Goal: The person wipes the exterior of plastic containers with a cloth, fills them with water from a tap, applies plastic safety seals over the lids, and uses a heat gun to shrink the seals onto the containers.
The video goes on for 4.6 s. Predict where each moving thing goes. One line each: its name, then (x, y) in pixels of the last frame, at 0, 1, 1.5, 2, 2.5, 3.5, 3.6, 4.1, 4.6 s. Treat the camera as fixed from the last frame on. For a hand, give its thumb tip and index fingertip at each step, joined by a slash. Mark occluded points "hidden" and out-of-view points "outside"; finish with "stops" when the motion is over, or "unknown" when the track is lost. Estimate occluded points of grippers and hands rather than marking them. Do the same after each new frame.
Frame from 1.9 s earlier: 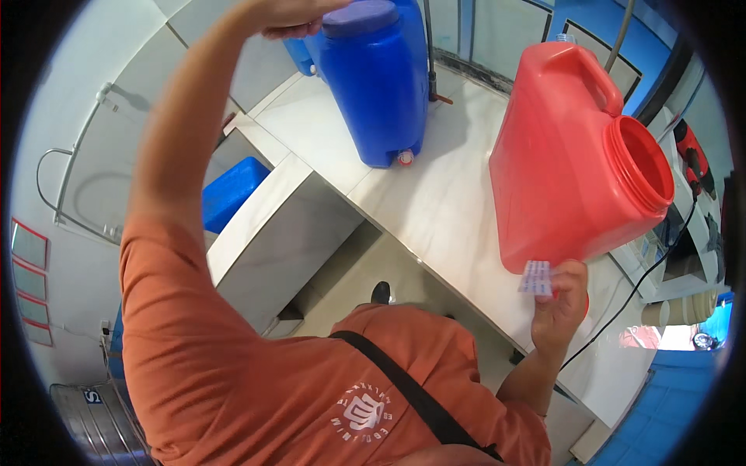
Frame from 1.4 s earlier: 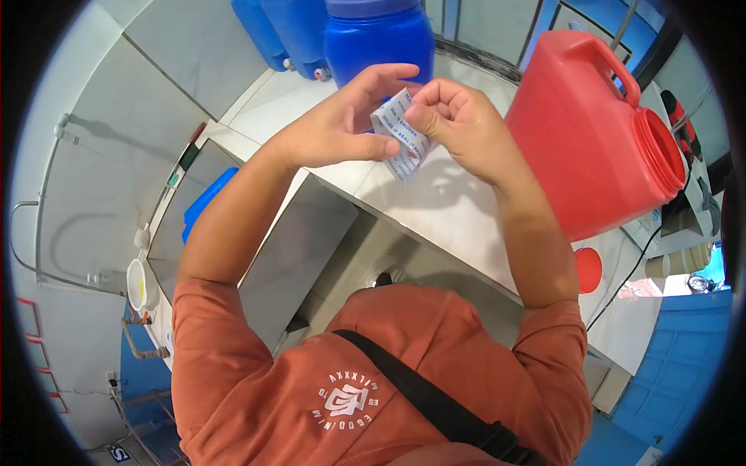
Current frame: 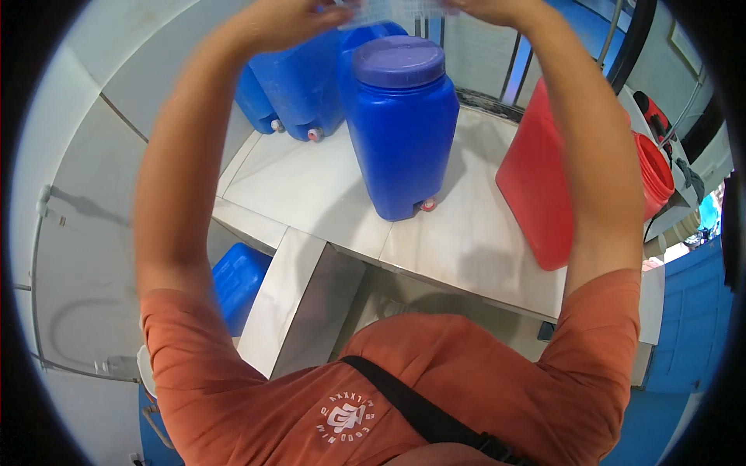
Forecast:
printed plastic seal band: (394, 12) (395, 69) (369, 74) (389, 80) (398, 76) (389, 79) stops
red and black heat gun: (654, 116) (650, 115) (649, 114) (717, 210) (679, 271) (567, 197) (571, 185) (565, 193) (557, 198)
left hand: (351, 21)/(349, 3) (426, 47)/(421, 6) (398, 75)/(388, 27) (402, 82)/(394, 22) (395, 89)/(421, 30) (407, 81)/(424, 22) (424, 69)/(430, 20) (395, 22)/(381, 10) (403, 24)/(393, 17)
right hand: outside (688, 143)/(689, 132) (653, 106)/(649, 120) (723, 216)/(717, 198) (656, 347)/(667, 299) (551, 243)/(547, 232) (553, 236)/(548, 221) (556, 246)/(549, 233) (549, 247)/(543, 233)

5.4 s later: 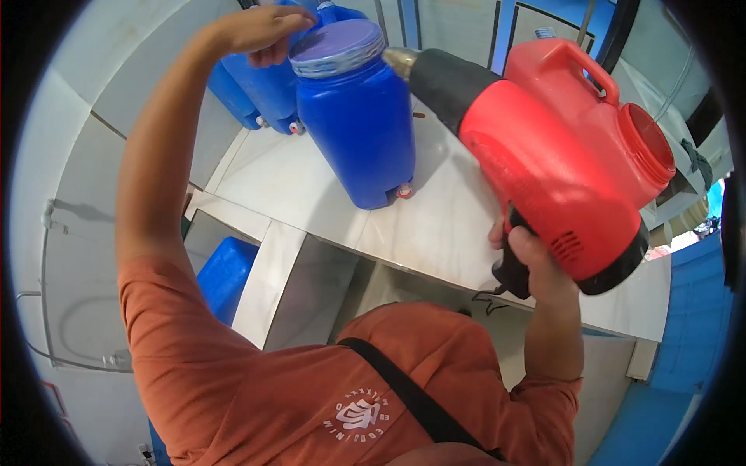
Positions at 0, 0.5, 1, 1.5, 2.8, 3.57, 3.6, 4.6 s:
red screw lid: (595, 265) (595, 265) (595, 265) (595, 265) (660, 146) (669, 152) stops
red and black heat gun: (536, 169) (705, 274) (682, 116) (667, 115) stops
left hand: (302, 23)/(305, 25) (337, 29)/(359, 14) (340, 30)/(333, 25) (339, 52)/(332, 31) (667, 172)/(683, 119) (656, 132)/(610, 80) (639, 120)/(590, 71) (644, 306)/(640, 295)
right hand: (505, 232)/(502, 232) (659, 328)/(666, 287) (681, 135)/(684, 132) (617, 136)/(606, 127) (702, 183)/(708, 165) (606, 144)/(606, 139) (607, 144)/(608, 138) (660, 311)/(649, 296)

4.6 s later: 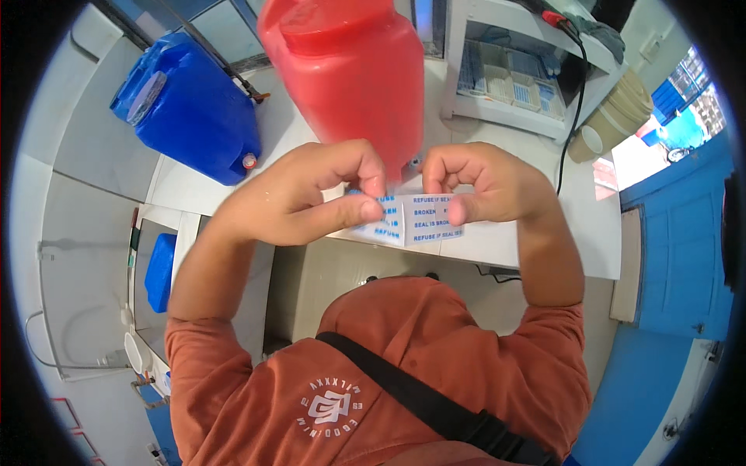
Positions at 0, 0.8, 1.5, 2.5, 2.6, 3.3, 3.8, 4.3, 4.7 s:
printed plastic seal band: (408, 219) (341, 22) (339, 43) (332, 43) (339, 39) (333, 38) (347, 27) (336, 31) (336, 31)
red and black heat gun: (539, 9) (539, 9) outside (586, 156) (567, 162) (556, 151) (555, 155) (558, 155) (535, 161)
left hand: (373, 212)/(364, 198) (301, 47)/(287, 32) outside (324, 53)/outside (340, 51)/outside (352, 52)/outside (355, 6)/outside outside outside
right hand: (447, 220)/(447, 202) (383, 19)/(389, 0) outside (581, 226)/(577, 191) (563, 243)/(565, 211) (537, 226)/(545, 210) (539, 223)/(536, 215) (534, 221)/(536, 209) (531, 237)/(534, 228)

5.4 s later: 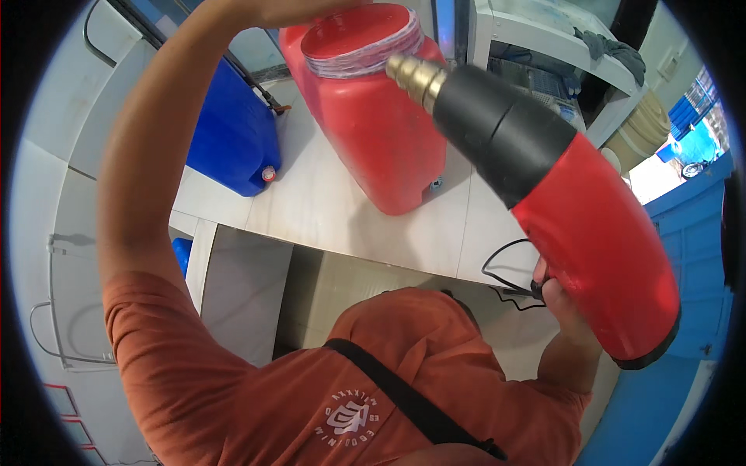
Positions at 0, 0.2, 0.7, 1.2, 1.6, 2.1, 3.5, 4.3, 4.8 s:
red plastic jug: (373, 114) (373, 114) (373, 114) (373, 114) (373, 114) (373, 114) (468, 365) (477, 383) (463, 398)
red screw lid: (359, 29) (359, 29) (359, 29) (359, 29) (359, 29) (359, 29) (477, 364) (474, 408) (461, 425)
printed plastic seal band: (364, 59) (364, 59) (364, 59) (364, 59) (364, 59) (364, 59) (473, 381) (472, 402) (462, 421)
red and black heat gun: (559, 192) (580, 186) (599, 189) (573, 197) (621, 92) outside (540, 6) stops
left hand: outside outside outside (346, 1)/(346, 0) outside (438, 36)/outside (417, 313)/(425, 280) (477, 375)/(483, 368) (462, 399)/(471, 393)
right hand: (548, 262)/(560, 260) (568, 252)/(574, 250) (574, 266)/(580, 258) (563, 267)/(570, 248) (617, 152)/(602, 113) (550, 4)/outside (504, 322)/(489, 306) (282, 459)/(279, 458) (269, 331)/(267, 322)

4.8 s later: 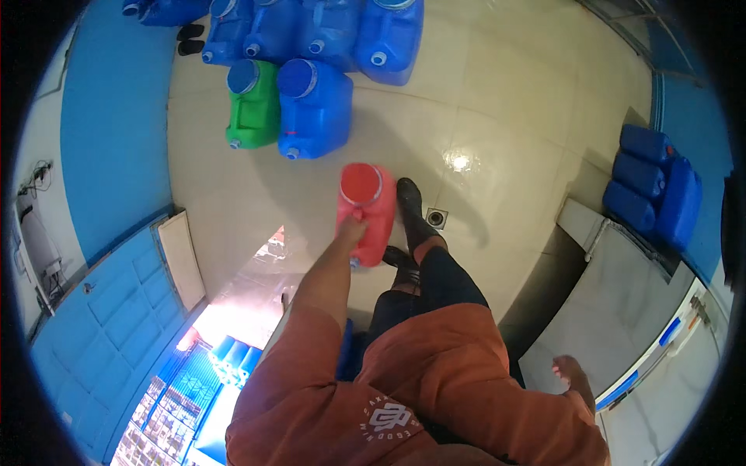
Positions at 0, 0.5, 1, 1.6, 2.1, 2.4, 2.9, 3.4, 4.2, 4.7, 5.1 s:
dark blue jug with purple lid: outside outside outside outside outside (507, 457) (444, 419) (422, 309) (434, 55) (434, 55) hidden
red plastic jug: (366, 216) (361, 119) (361, 119) (361, 119) (361, 119) (361, 119) (361, 119) (361, 119) (361, 119) (361, 119) hidden
red screw lid: (360, 183) (352, 86) (352, 86) (352, 86) (352, 86) (352, 86) (352, 86) (352, 86) (352, 86) (352, 86) hidden
printed plastic seal band: outside outside outside outside outside outside (446, 449) (433, 299) (442, 32) hidden hidden
printed plastic seal band: (361, 203) hidden hidden hidden hidden hidden hidden (357, 103) (357, 103) hidden hidden
left hand: (367, 223)/(357, 222) (374, 179)/(364, 166) outside/(318, 459) outside outside outside outside/(467, 463) (434, 314)/(419, 320) (393, 165)/(390, 148) (326, 159)/(327, 151) (562, 244)/(572, 227)
right hand: (562, 359)/(561, 361) (542, 259)/(543, 255) (443, 178)/(449, 175) (396, 385)/(390, 380) (447, 403)/(441, 394) (474, 431)/(489, 418) (406, 370)/(411, 351) (628, 175)/(628, 167) (541, 299)/(540, 299) (503, 312)/(509, 303) (507, 394)/(514, 387)

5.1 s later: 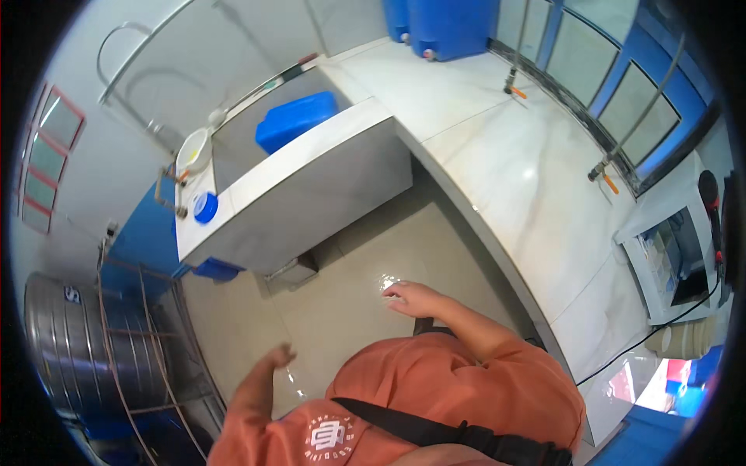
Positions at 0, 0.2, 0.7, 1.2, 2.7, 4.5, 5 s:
light blue plastic jug: (450, 26) (450, 26) (450, 26) (445, 4) (578, 104) (621, 177) (621, 177)
blue screw lid: hidden hidden hidden hidden (613, 241) (598, 265) (598, 265)
left hand: (298, 355)/(290, 344) (357, 188)/(356, 176) outside outside (634, 158)/(635, 147) (428, 8)/outside outside
right hand: (390, 305)/(386, 295) (448, 259)/(446, 248) (459, 184)/(462, 176) (500, 199)/(507, 197) (625, 238)/(620, 233) (655, 221)/(652, 221) (532, 120)/(538, 124)

